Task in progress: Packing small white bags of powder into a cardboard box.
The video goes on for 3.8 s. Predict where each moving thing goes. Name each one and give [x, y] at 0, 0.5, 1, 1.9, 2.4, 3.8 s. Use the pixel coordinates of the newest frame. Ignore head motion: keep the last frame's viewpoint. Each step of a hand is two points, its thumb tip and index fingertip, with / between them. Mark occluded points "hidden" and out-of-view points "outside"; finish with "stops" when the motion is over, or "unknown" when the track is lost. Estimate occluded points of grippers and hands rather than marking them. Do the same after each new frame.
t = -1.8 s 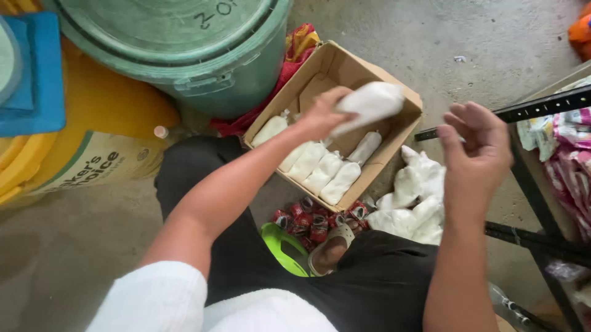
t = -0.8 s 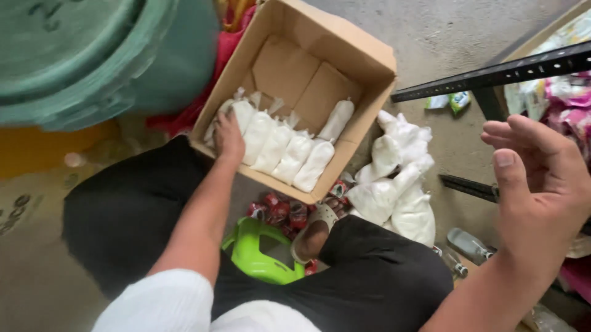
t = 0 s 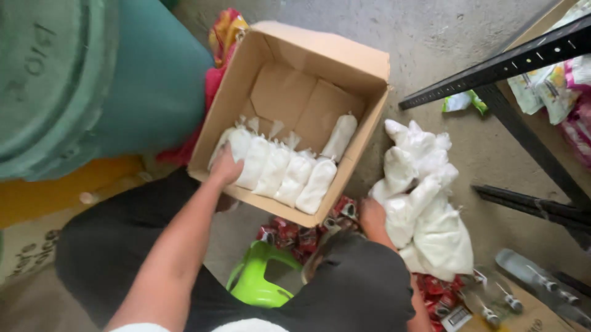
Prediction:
slim white powder bag: [236, 148] [225, 153] stops
slim white powder bag: hidden [369, 215] [323, 240] [316, 211] [295, 233] [319, 186]
left hand: [243, 159]/[226, 138] [309, 187]/[316, 152] [303, 287]/[327, 242] [302, 267]/[308, 210] [307, 267]/[311, 213] [306, 198]/[311, 176]
right hand: [360, 200]/[361, 200] [399, 213]/[393, 212] [339, 263]/[327, 257] [331, 209]/[339, 182] [318, 234]/[303, 199] [358, 234]/[350, 216]

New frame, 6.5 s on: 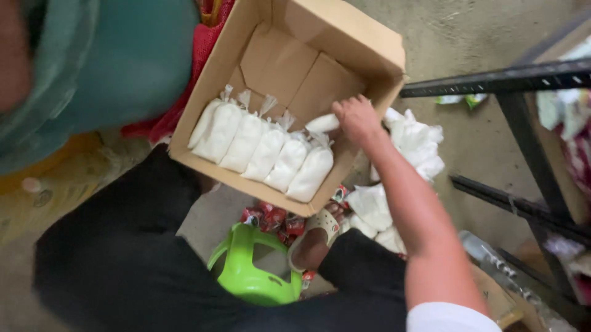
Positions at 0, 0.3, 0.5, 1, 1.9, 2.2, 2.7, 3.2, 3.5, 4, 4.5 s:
slim white powder bag: [325, 123] [349, 156] [357, 246] [357, 238] [344, 225] [346, 232] [303, 147] [292, 164] [288, 162] [280, 166] [289, 172]
white powder bag with loose knot: hidden hidden hidden hidden hidden hidden hidden hidden hidden [490, 294] [407, 230]
right hand: [345, 117]/[341, 113] [359, 169]/[374, 148] [363, 252]/[385, 218] [378, 204]/[391, 160] [374, 182]/[369, 163] [390, 174]/[397, 162] [436, 169]/[433, 151] [456, 191]/[450, 175] [512, 218]/[499, 199] outside [397, 231]/[420, 233]

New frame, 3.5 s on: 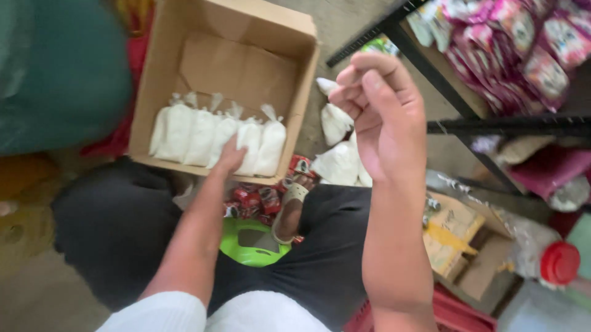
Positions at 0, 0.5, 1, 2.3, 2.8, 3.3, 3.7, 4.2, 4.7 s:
white powder bag with loose knot: hidden [413, 167] [375, 175] [379, 136] [258, 110] [271, 122] [307, 136] [289, 121] [269, 78]
left hand: [248, 147]/[238, 132] [243, 154]/[236, 136] [247, 152]/[237, 127] [307, 141]/[298, 109] [212, 85]/[262, 64] [264, 108]/[261, 92] [302, 143]/[302, 119] [276, 121]/[270, 87] [272, 70]/[269, 59]
right hand: [375, 76]/[363, 66] [518, 109]/[516, 95] [367, 180]/[387, 175] [387, 144]/[384, 136] [320, 164]/[316, 99] [270, 114]/[268, 90] [338, 91]/[341, 72] [300, 115]/[307, 77] [377, 100]/[390, 68]

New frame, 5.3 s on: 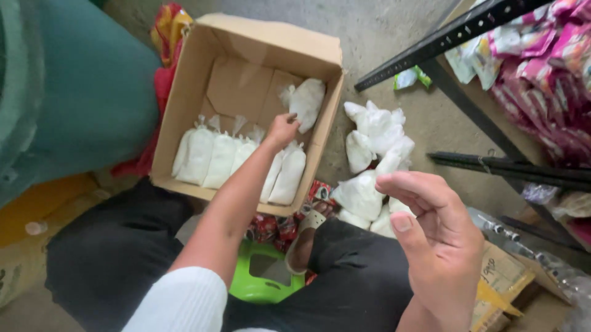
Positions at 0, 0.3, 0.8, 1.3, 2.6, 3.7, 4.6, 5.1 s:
plump white powder bag: [395, 219] [395, 219] [395, 219] [395, 219] [407, 218] [297, 186] [292, 160] [320, 148]
left hand: [300, 123]/[296, 115] [290, 153]/[290, 159] [275, 218]/[280, 202] [280, 210]/[280, 191] [266, 217]/[274, 190] [248, 176]/[282, 152] [248, 159]/[229, 100] [202, 139]/[193, 93]
right hand: [396, 210]/[406, 178] [510, 203]/[484, 202] [368, 221]/[376, 216] [379, 229]/[385, 215] [395, 217]/[394, 217] [328, 168]/[332, 151] [309, 167]/[299, 145] [315, 142]/[307, 136]

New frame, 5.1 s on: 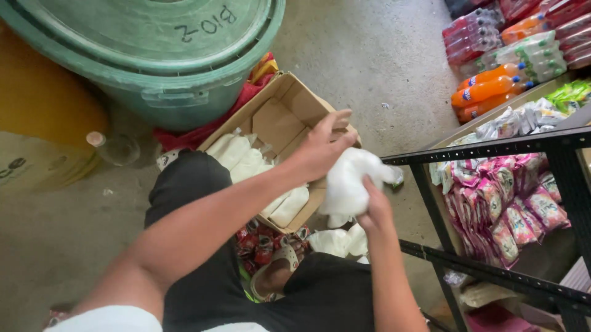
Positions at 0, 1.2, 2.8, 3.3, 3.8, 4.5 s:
plump white powder bag: [352, 183] [298, 135] [291, 130] stops
wide white powder bag: [360, 263] [360, 263] [356, 279] [348, 271] [366, 267] [316, 172]
left hand: [354, 133]/[346, 109] [294, 172]/[318, 153] [237, 109]/[245, 105] [263, 107]/[257, 111] [294, 132]/[292, 133] [318, 155]/[341, 172]
right hand: [364, 175]/[353, 169] [296, 146]/[292, 143] [374, 267]/[383, 264] [346, 272]/[349, 272] [376, 273]/[378, 275] [327, 220]/[327, 212]

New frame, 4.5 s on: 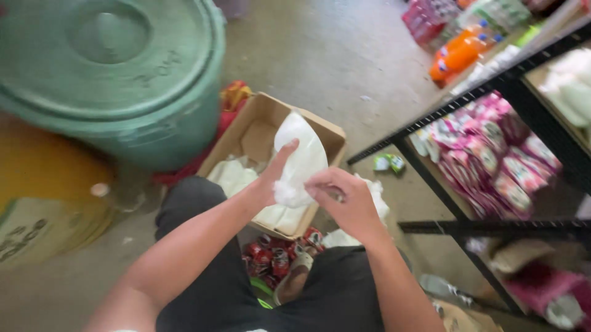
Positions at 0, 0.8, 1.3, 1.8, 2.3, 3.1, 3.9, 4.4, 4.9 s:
wide white powder bag: [299, 160] [326, 144] [311, 111] [274, 148] [250, 127] stops
left hand: [294, 142]/[320, 153] [286, 126]/[310, 128] [309, 100]/[296, 84] [251, 96]/[237, 74] [254, 97]/[244, 78] [252, 86]/[251, 65] unknown
right hand: [312, 191]/[310, 185] [363, 117]/[347, 112] [322, 109]/[307, 100] [267, 149]/[268, 148] [262, 150]/[266, 151] [264, 90]/[267, 75] [361, 245]/[364, 244] [340, 272]/[337, 278] [344, 272]/[339, 276]

